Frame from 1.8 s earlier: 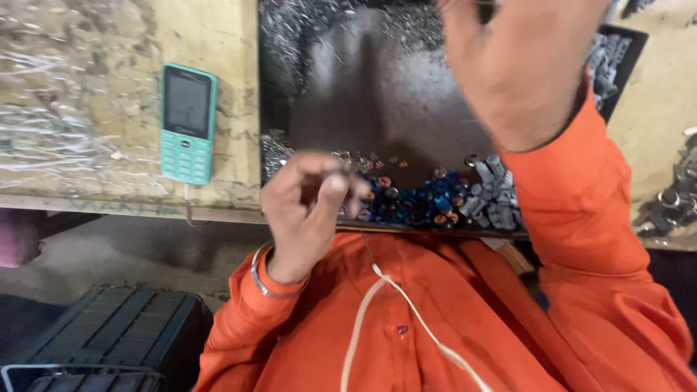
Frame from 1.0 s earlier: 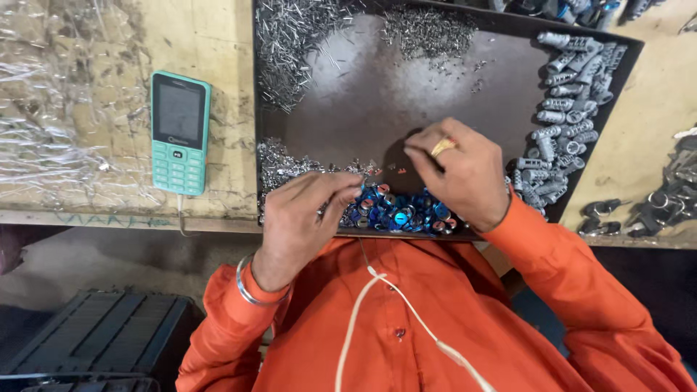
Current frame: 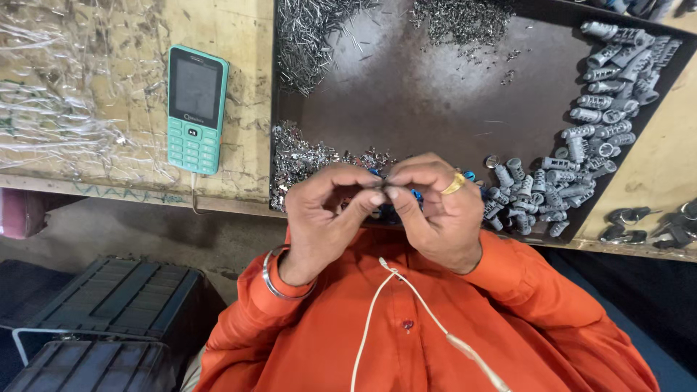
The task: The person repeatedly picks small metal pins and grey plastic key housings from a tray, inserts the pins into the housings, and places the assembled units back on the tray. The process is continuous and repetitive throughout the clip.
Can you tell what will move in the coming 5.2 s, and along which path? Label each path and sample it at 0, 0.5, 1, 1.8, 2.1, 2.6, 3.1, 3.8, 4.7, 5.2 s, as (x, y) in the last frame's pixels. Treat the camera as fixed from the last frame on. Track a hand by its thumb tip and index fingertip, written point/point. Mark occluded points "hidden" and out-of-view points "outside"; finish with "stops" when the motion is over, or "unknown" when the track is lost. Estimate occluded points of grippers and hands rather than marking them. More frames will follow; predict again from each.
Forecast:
small round metal cap: (384, 186) (390, 188) (391, 203) hidden hidden hidden hidden (407, 202) (375, 181) (353, 179)
left hand: (380, 195)/(374, 179) (381, 194)/(382, 183) (384, 205)/(383, 200) (375, 186)/(381, 185) (342, 182)/(332, 167) (318, 184)/(313, 175) (369, 199)/(377, 187) (399, 209)/(405, 204) (370, 185)/(374, 178) (347, 183)/(343, 183)
right hand: (394, 187)/(399, 179) (407, 196)/(416, 188) (400, 198)/(407, 209) (424, 180)/(433, 174) (477, 153)/(488, 149) (455, 138)/(457, 140) (438, 141)/(439, 136) (410, 203)/(408, 198) (400, 189)/(376, 179) (362, 46)/(368, 42)

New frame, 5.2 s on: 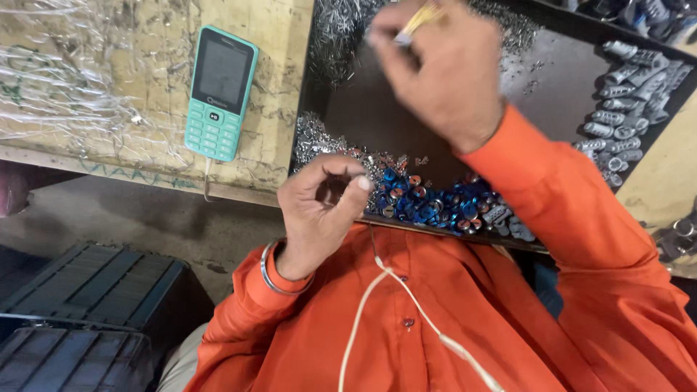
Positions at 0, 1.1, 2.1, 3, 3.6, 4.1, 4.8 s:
grey lock cylinder housing: hidden hidden hidden (439, 204) (448, 227) (417, 202) (414, 187)
small round metal cap: (368, 177) (411, 190) (428, 219) (436, 215) (439, 226) hidden hidden
left hand: (363, 180)/(358, 181) (403, 187)/(405, 185) (420, 222)/(419, 220) (433, 219)/(427, 213) (435, 231)/(428, 226) (418, 201)/(421, 181) (408, 196)/(416, 177)
right hand: (390, 46)/(396, 42) (426, 188)/(435, 182) (461, 204)/(478, 165) (462, 216)/(467, 203) (458, 228)/(452, 215) (447, 200)/(444, 191) (445, 179)/(441, 165)

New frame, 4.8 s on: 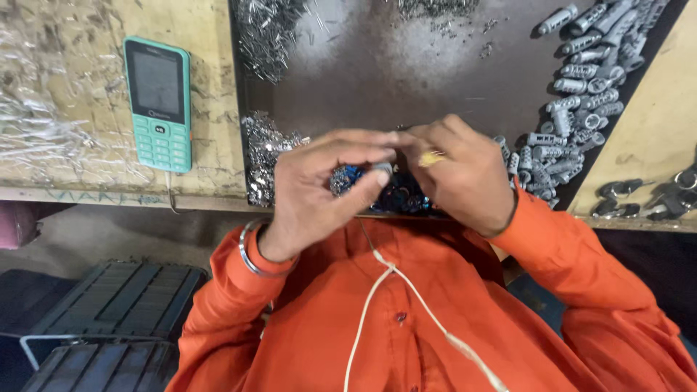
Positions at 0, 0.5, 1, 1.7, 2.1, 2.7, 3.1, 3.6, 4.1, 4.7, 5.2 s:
grey lock cylinder housing: (382, 171) (412, 199) (408, 205) (383, 189) (470, 163) (638, 114) stops
black-headed keys on a ring: (621, 188) (621, 188) (571, 189) (483, 189) (444, 209) (658, 125) stops
small round metal cap: hidden hidden hidden hidden hidden hidden (373, 188) (395, 167) (408, 165) (414, 176) (382, 179)
left hand: (374, 181)/(378, 160) (406, 203)/(412, 184) (409, 212)/(416, 191) (404, 197)/(402, 170) (438, 219)/(437, 193) (386, 207)/(379, 183) (380, 190)/(374, 178) (386, 173)/(386, 160) (401, 163)/(408, 155) (408, 174)/(412, 179) (373, 180)/(378, 178)
right hand: (416, 157)/(408, 143) (428, 202)/(440, 193) outside (482, 187)/(483, 183) (458, 219)/(454, 213) (415, 133)/(415, 129) (484, 80)/(487, 68) (516, 37)/(520, 31) (514, 56)/(519, 43) (437, 176)/(435, 168) (326, 71)/(317, 31)

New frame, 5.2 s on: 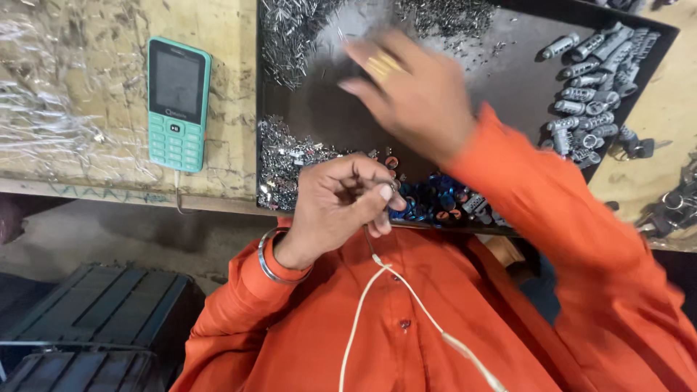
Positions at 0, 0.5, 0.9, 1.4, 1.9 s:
small round metal cap: (389, 188) (366, 172) (400, 185) (409, 191) (409, 209)
left hand: (380, 189)/(385, 187) (364, 173)/(364, 172) (391, 183)/(393, 180) (405, 195)/(398, 199) (404, 213)/(403, 209)
right hand: (341, 82)/(336, 44) (369, 149)/(356, 137) (412, 189)/(418, 179) (422, 194)/(429, 187) (558, 60)/(561, 27)

